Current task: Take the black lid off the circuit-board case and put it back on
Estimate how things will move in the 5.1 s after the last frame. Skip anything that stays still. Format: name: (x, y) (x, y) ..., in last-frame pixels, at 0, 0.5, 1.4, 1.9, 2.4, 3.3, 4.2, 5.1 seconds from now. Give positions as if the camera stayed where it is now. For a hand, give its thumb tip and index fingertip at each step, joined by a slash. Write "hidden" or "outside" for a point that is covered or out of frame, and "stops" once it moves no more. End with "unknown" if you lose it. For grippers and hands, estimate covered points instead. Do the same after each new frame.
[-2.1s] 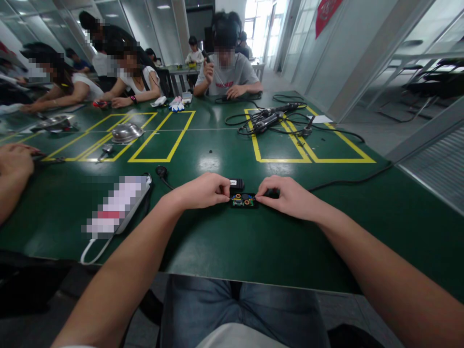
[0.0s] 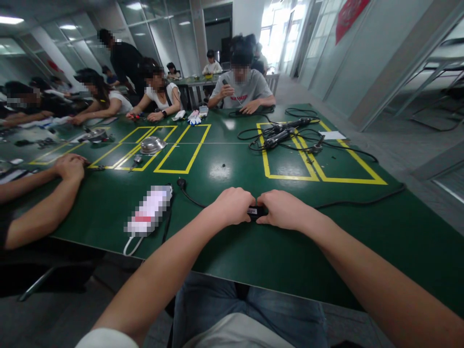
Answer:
black lid with white label: (254, 211) (255, 212) (248, 197) (249, 198) (249, 198) (257, 211) stops
left hand: (247, 220)/(250, 212) (248, 220)/(250, 214) (243, 203)/(247, 196) (242, 214)/(240, 214) (236, 213)/(237, 214) (251, 217)/(258, 207) stops
right hand: (258, 220)/(260, 216) (258, 222)/(259, 215) (260, 216)/(263, 213) (264, 217)/(265, 218) (267, 215)/(268, 219) (273, 220)/(261, 201) (261, 218)/(259, 211) (262, 219)/(260, 211)

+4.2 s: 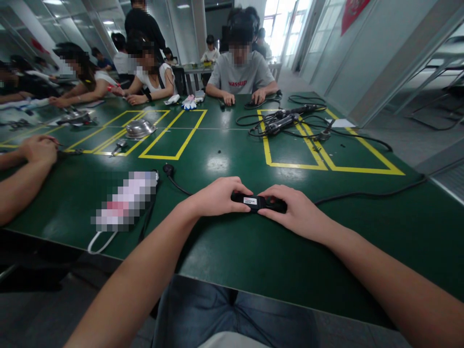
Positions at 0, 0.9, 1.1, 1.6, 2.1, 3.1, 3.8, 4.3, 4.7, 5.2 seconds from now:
black lid with white label: (251, 202) (251, 202) (251, 202) (243, 188) (244, 188) (244, 188) (248, 188) (251, 202) (251, 202) (241, 184)
left hand: (249, 211)/(253, 200) (248, 211)/(252, 200) (248, 212)/(251, 200) (240, 191)/(244, 183) (235, 205)/(231, 205) (230, 199)/(232, 200) (241, 195)/(250, 183) (243, 211)/(252, 201) (244, 211)/(253, 200) (235, 190)/(239, 184)
right hand: (259, 211)/(257, 203) (260, 212)/(257, 202) (260, 212)/(258, 201) (263, 206)/(266, 207) (263, 207)/(263, 208) (266, 206)/(267, 210) (275, 204)/(263, 187) (260, 211)/(257, 203) (261, 212)/(259, 204) (262, 208)/(265, 199)

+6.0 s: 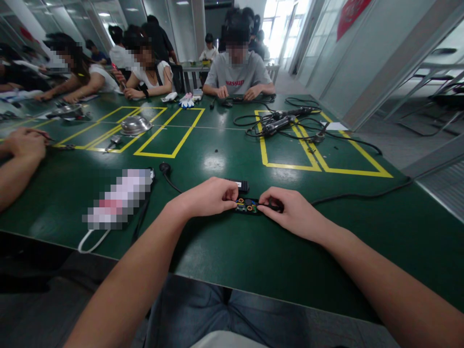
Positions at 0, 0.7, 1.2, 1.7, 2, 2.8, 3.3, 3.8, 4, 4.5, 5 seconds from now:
black lid with white label: (241, 186) (241, 186) (241, 186) (241, 186) (236, 185) (247, 202) (247, 202) (248, 203) (249, 204) (248, 203) (238, 184)
left hand: (233, 206)/(231, 207) (229, 203)/(227, 204) (228, 202)/(227, 204) (227, 201)/(227, 204) (231, 187)/(238, 184) (241, 211)/(251, 200) (242, 210)/(251, 199) (240, 210)/(259, 205) (241, 209)/(260, 204) (241, 212)/(257, 206) (232, 192)/(239, 181)
right hand: (259, 207)/(260, 208) (264, 204)/(264, 209) (262, 205)/(264, 209) (263, 205)/(264, 210) (264, 203)/(263, 207) (258, 210)/(255, 202) (255, 211)/(256, 204) (253, 216)/(251, 200) (251, 215)/(249, 199) (253, 216)/(252, 202) (257, 214)/(259, 191)

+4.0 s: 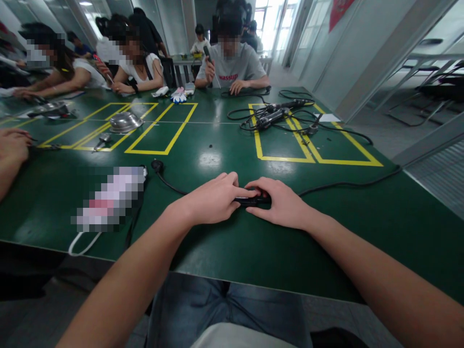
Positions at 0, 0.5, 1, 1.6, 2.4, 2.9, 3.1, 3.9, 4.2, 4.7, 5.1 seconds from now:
black lid with white label: (244, 198) (243, 198) (233, 179) (235, 183) stops
left hand: (237, 203)/(256, 198) (237, 206)/(253, 200) (228, 187)/(234, 176) (225, 200)/(224, 199) (224, 196)/(224, 197) (223, 200)/(223, 201) (222, 200)/(223, 202) (224, 201)/(229, 200) (225, 202)/(229, 200) (222, 200)/(228, 201) (225, 197)/(229, 201)
right hand: (247, 209)/(244, 193) (250, 210)/(248, 196) (253, 208)/(254, 186) (254, 201)/(256, 202) (261, 198)/(258, 199) (260, 200)/(261, 204) (259, 199)/(260, 204) (257, 199)/(258, 203) stops

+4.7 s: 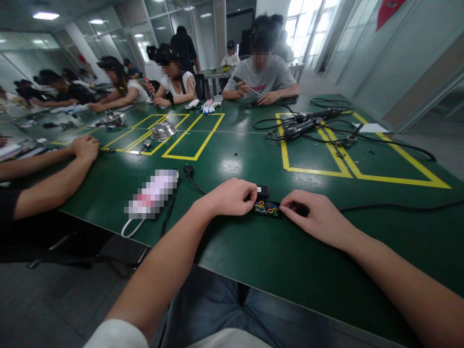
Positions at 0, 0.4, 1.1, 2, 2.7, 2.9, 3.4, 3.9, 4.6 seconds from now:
left hand: (245, 205)/(251, 207) (247, 203)/(251, 207) (248, 202)/(251, 207) (247, 203)/(251, 207) (248, 203)/(251, 207) (248, 203)/(251, 207) (247, 202)/(247, 206) (248, 188)/(253, 187) (260, 202)/(267, 192)
right hand: (282, 208)/(280, 212) (282, 207)/(281, 213) (281, 207)/(281, 212) (281, 208)/(281, 213) (281, 210)/(280, 212) (279, 209)/(279, 212) (424, 331)/(341, 276) (360, 274)/(312, 244) (320, 204)/(308, 195)

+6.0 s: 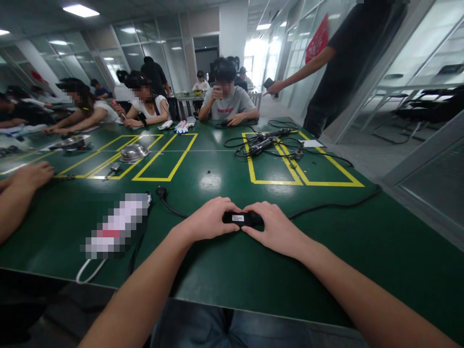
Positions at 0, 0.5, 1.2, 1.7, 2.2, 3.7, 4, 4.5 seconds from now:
black lid with white label: (238, 218) (238, 215) (232, 205) (232, 205) (232, 205) (238, 222) (235, 215) (229, 208)
left hand: (237, 228)/(242, 217) (237, 223)/(241, 212) (226, 224)/(224, 225) (224, 220)/(224, 224) (225, 214)/(227, 216) (237, 233)/(244, 221) (235, 225)/(238, 210) (227, 225)/(225, 225)
right hand: (244, 228)/(241, 216) (246, 230)/(243, 210) (250, 223)/(250, 224) (251, 222)/(252, 226) (253, 221)/(253, 225) (246, 231)/(244, 223) (246, 234)/(246, 213) (253, 230)/(249, 232)

